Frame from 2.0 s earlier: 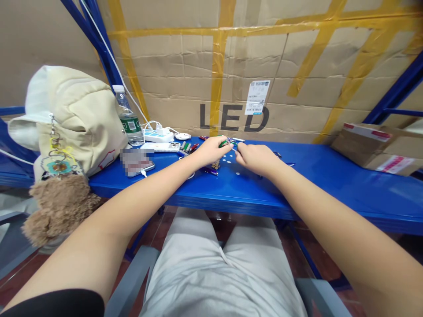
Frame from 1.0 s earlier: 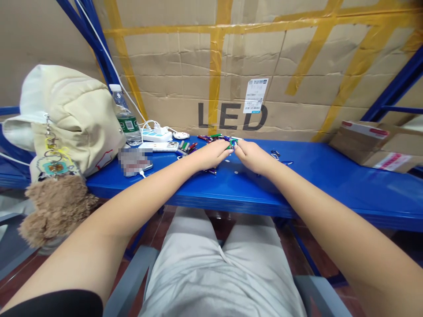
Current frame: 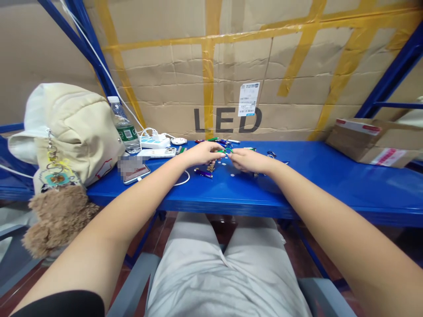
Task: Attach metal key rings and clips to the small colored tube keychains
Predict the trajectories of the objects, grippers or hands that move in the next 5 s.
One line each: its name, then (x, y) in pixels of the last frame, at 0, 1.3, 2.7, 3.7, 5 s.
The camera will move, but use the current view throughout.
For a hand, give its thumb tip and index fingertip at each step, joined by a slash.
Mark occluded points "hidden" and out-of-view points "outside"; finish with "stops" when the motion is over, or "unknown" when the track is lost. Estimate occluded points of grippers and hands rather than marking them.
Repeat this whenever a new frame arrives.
green tube keychain: (224, 151) (209, 143) (211, 144) (216, 149) (214, 154)
left hand: (226, 156)/(225, 155) (211, 148)/(209, 146) (210, 150)/(211, 146) (213, 155)/(216, 152) (212, 158)/(215, 156)
right hand: (227, 156)/(236, 163) (215, 170)/(213, 171) (212, 169)/(208, 169) (219, 149)/(222, 152) (219, 154)/(218, 153)

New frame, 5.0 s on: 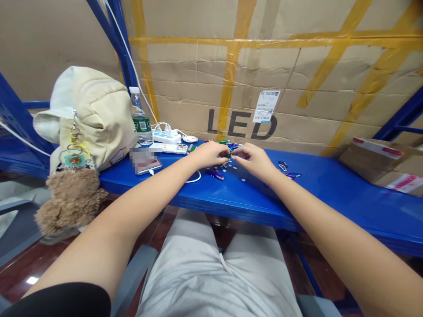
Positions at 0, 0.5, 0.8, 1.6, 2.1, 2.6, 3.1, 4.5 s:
green tube keychain: (228, 155) (227, 150) (227, 149) (233, 158) (238, 152) (238, 151) (238, 147) (234, 153)
left hand: (225, 159)/(228, 157) (226, 157)/(227, 154) (225, 157)/(226, 154) (234, 161)/(237, 159) (238, 155)/(241, 153) (237, 154)/(240, 152) (236, 150)/(238, 148) (232, 156)/(233, 153)
right hand: (234, 156)/(231, 155) (242, 153)/(236, 149) (264, 168)/(266, 171) (246, 154)/(247, 156) (241, 150)/(246, 153) (241, 152)/(247, 155) (265, 140)/(267, 146) (272, 158)/(275, 164)

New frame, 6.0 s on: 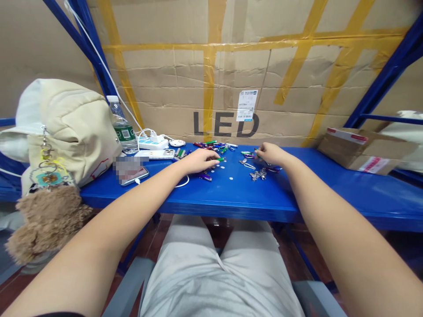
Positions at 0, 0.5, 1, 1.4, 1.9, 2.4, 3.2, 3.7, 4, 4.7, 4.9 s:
small carabiner clip with key ring: (256, 155) (253, 155) (254, 155) (249, 155) (229, 163) (231, 162) (229, 162) (226, 155) hidden hidden hidden
right hand: (255, 154)/(257, 159) (256, 156)/(253, 154) (256, 153)/(257, 156) (245, 148)/(250, 151) (224, 165)/(232, 168) (226, 160)/(234, 161) (226, 164)/(231, 162) (227, 157)/(230, 164) (225, 156)/(230, 165) (226, 163)/(227, 164) (226, 165)/(228, 168)

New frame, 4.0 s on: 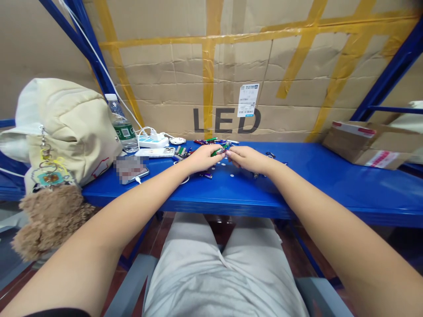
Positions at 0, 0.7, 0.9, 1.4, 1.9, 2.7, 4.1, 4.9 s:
left hand: (223, 155)/(221, 158) (224, 155)/(216, 159) (225, 156)/(215, 160) (227, 155)/(223, 161) (227, 155)/(223, 161) (224, 154)/(227, 153) (224, 154)/(229, 144) (225, 155)/(232, 147)
right hand: (226, 152)/(230, 161) (226, 160)/(228, 161) (226, 162)/(228, 165) (227, 158)/(229, 163) (226, 156)/(228, 161) (226, 154)/(227, 159) (227, 150)/(231, 157) (230, 156)/(234, 160)

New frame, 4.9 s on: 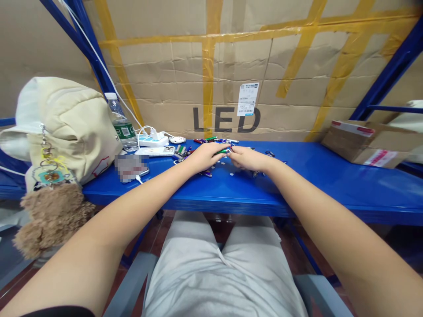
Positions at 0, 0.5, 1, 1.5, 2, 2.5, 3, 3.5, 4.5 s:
green tube keychain: (223, 151) (222, 149) (223, 147) (247, 147) (264, 146) hidden hidden hidden hidden
small carabiner clip with key ring: hidden hidden hidden (260, 138) (272, 142) (259, 140) hidden hidden hidden
left hand: (225, 154)/(231, 146) (225, 152)/(232, 144) (222, 151)/(229, 144) (214, 146)/(218, 140) (211, 148)/(214, 145) (212, 149)/(215, 147) (218, 141)/(214, 144) (191, 162)/(188, 159) (204, 166)/(210, 161)
right hand: (229, 154)/(234, 159) (226, 154)/(232, 158) (226, 154)/(231, 158) (257, 135)/(256, 140) (272, 141)/(271, 148) (261, 135)/(256, 141) (238, 139)/(235, 142) (234, 153)/(233, 155) (212, 176)/(213, 173)

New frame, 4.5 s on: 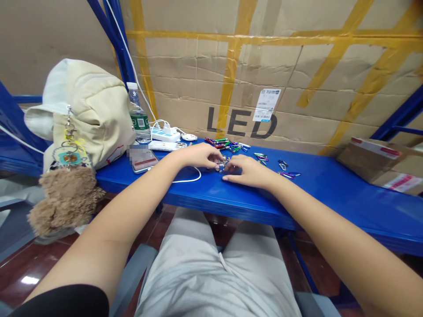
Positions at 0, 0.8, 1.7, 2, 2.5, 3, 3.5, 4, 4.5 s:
purple tube keychain: (221, 166) (223, 163) (226, 160) (227, 160) (218, 146) (223, 161) (225, 160) (220, 150) (222, 151)
left hand: (217, 167)/(223, 163) (221, 162)/(227, 160) (224, 161)/(229, 158) (225, 158)/(229, 156) (219, 151)/(221, 148) (225, 160)/(228, 157) (227, 158)/(229, 156) (220, 154)/(223, 151) (220, 156)/(223, 153)
right hand: (225, 178)/(225, 175) (231, 160)/(233, 162) (235, 163)/(229, 159) (232, 161)/(229, 157) (212, 174)/(212, 175) (236, 150)/(239, 148) (234, 154)/(229, 153) (223, 168)/(223, 167) (228, 152)/(228, 152)

